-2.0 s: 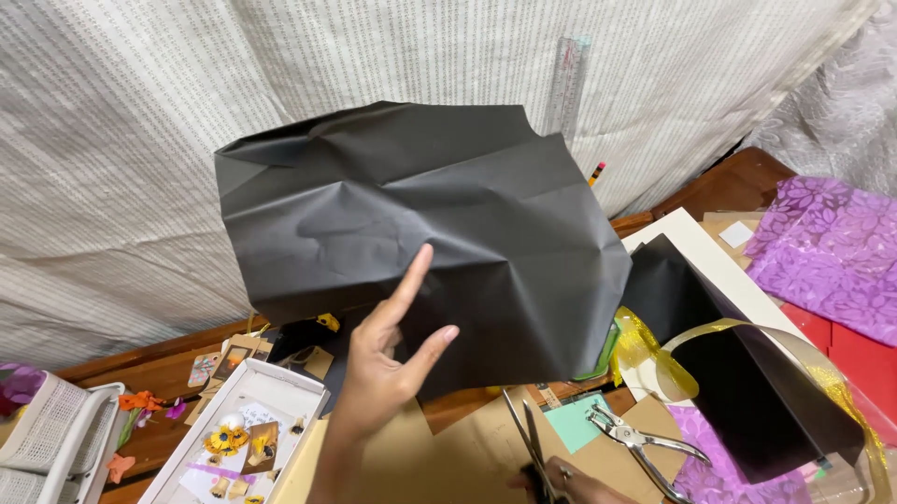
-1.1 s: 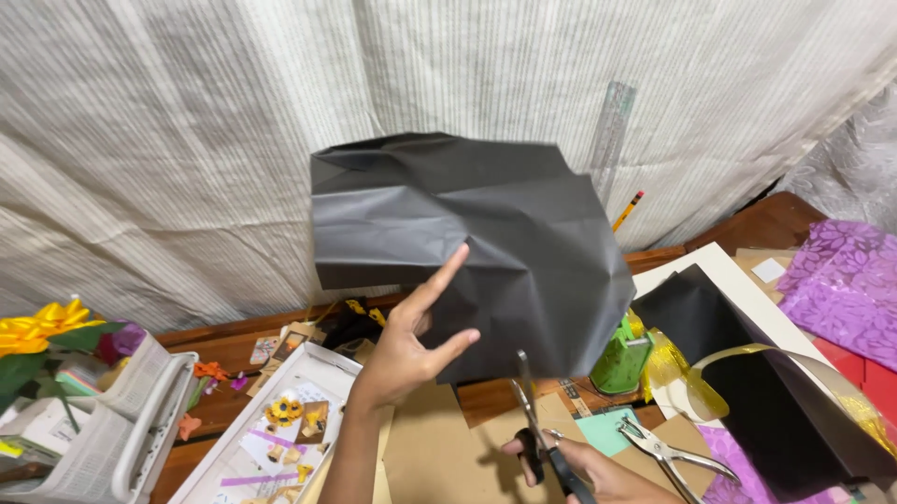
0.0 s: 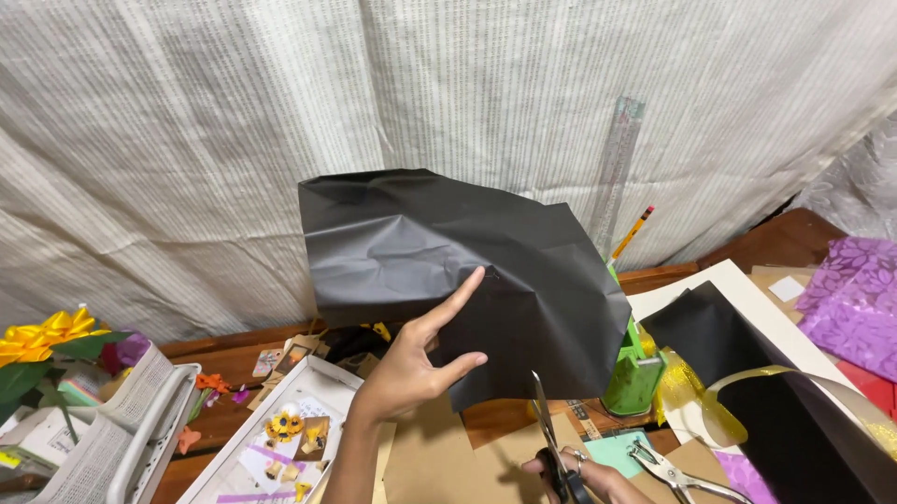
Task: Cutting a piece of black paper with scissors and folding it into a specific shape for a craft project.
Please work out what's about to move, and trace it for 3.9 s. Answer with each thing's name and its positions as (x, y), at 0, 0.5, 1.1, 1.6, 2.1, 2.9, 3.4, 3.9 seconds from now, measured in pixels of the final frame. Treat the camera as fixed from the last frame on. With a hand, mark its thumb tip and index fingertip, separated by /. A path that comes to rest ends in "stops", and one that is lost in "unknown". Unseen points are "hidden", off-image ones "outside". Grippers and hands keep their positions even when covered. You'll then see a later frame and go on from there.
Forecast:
large creased black paper sheet: (469, 273) (479, 256) (478, 268) (473, 267) stops
black-handled scissors: (554, 451) (564, 444) stops
right hand: (542, 501)/(520, 465) (567, 494)/(529, 462) (577, 493)/(534, 452) (577, 492)/(535, 452) (575, 496)/(535, 451) (573, 495)/(545, 474) stops

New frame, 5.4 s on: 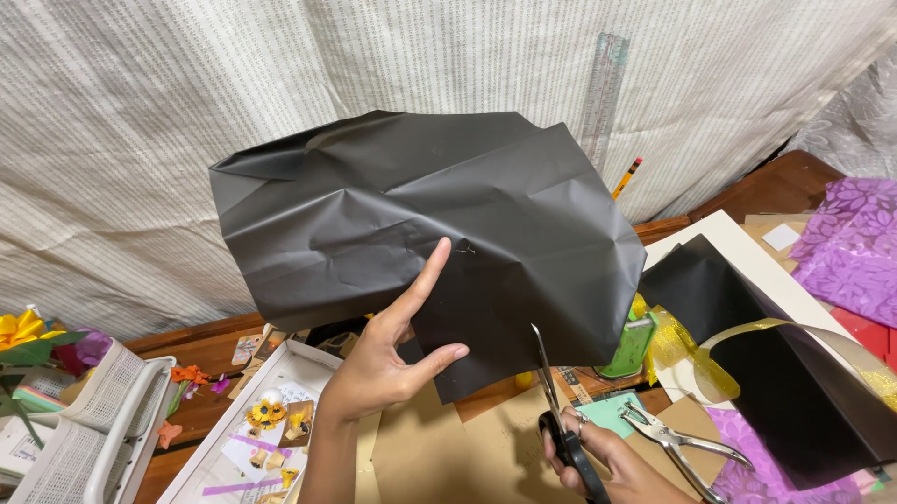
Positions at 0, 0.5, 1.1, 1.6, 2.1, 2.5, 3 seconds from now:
large creased black paper sheet: (437, 231) (437, 232) (436, 230) (432, 231) (431, 227) (447, 234) (468, 241)
black-handled scissors: (556, 413) (553, 418) (553, 417) (556, 415) (557, 414) (562, 409) (572, 402)
left hand: (465, 349)/(445, 248) (465, 352)/(449, 252) (465, 352)/(448, 250) (464, 353)/(447, 252) (464, 353)/(445, 253) (478, 360)/(466, 260) (493, 366)/(487, 270)

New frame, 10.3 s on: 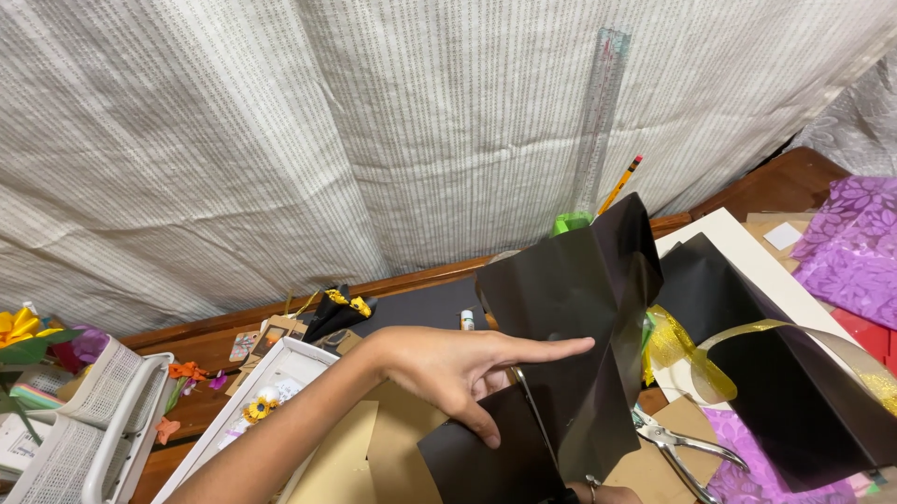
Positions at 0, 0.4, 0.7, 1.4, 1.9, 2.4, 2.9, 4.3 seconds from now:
large creased black paper sheet: (575, 322) (576, 322) (561, 338) (511, 389) stops
small black paper square: (491, 451) (490, 450) (453, 428) (479, 309) (512, 260) (486, 326) (489, 311) (482, 337)
left hand: (498, 448)/(588, 344) (496, 450)/(584, 339) (468, 406)/(535, 306) (466, 317)/(464, 268) (493, 304)/(494, 324) (502, 350)/(501, 371) (497, 360)/(506, 360) (519, 366)/(506, 360)

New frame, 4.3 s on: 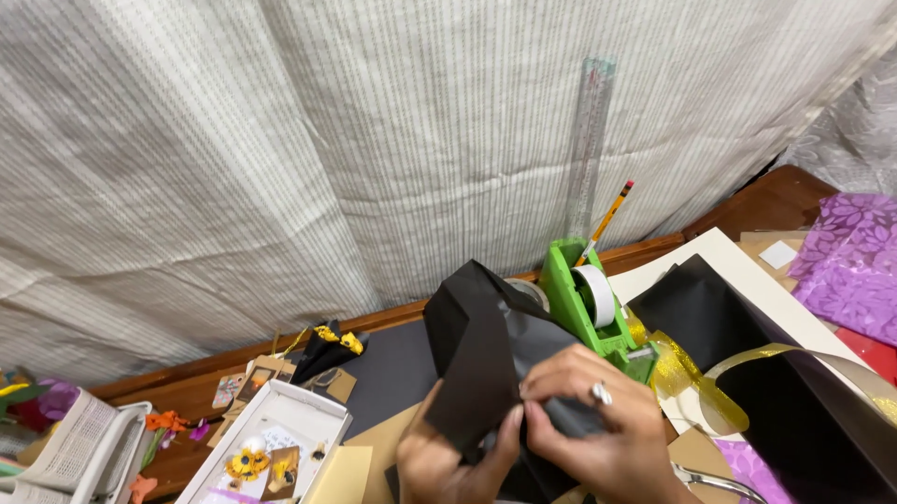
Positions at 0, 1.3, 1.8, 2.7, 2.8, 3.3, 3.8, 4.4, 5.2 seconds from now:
small black paper square: (476, 375) (400, 314) (397, 309) (336, 301) (342, 300) (456, 336) (455, 302) (445, 298) (403, 294)
left hand: (517, 406)/(503, 398) (439, 350)/(438, 379) (439, 340)/(432, 387) (376, 332)/(388, 376) (380, 336)/(384, 376) (456, 376)/(439, 394) (406, 339)/(426, 339) (443, 342)/(435, 349) (429, 336)/(393, 306)
right hand: (518, 398)/(526, 406) (456, 346)/(450, 344) (458, 326)/(455, 336) (584, 245)/(570, 288) (545, 297)/(566, 356) (499, 311)/(496, 294) (501, 296)/(510, 289) (474, 321)/(490, 315) (451, 330)/(451, 318)

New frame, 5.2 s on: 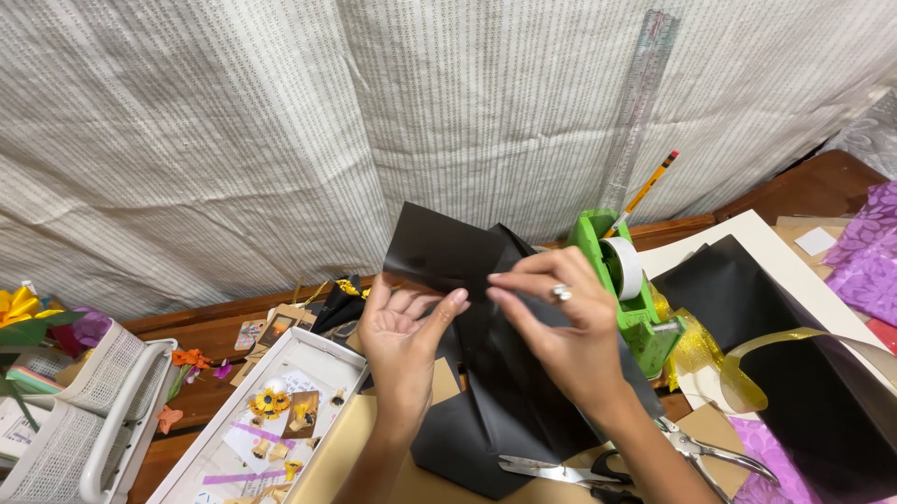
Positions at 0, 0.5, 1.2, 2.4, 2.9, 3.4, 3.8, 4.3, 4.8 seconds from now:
small black paper square: (442, 252) (435, 252) (429, 266) (426, 263) (429, 268) (420, 263) (420, 268) (413, 269) (421, 270)
left hand: (463, 297)/(428, 265) (468, 298)/(465, 284) (450, 286)/(471, 272) (453, 286)/(438, 333) (458, 290)/(464, 302) (431, 284)/(426, 282) (430, 282)/(421, 292) (420, 279)/(414, 293) (429, 284)/(411, 279)
right hand: (490, 291)/(491, 278) (478, 300)/(468, 285) (469, 307)/(462, 305) (469, 307)/(494, 281) (470, 295)/(471, 295) (467, 306)/(472, 284) (465, 299)/(466, 308) (467, 308)/(468, 296) (459, 314)/(471, 306)

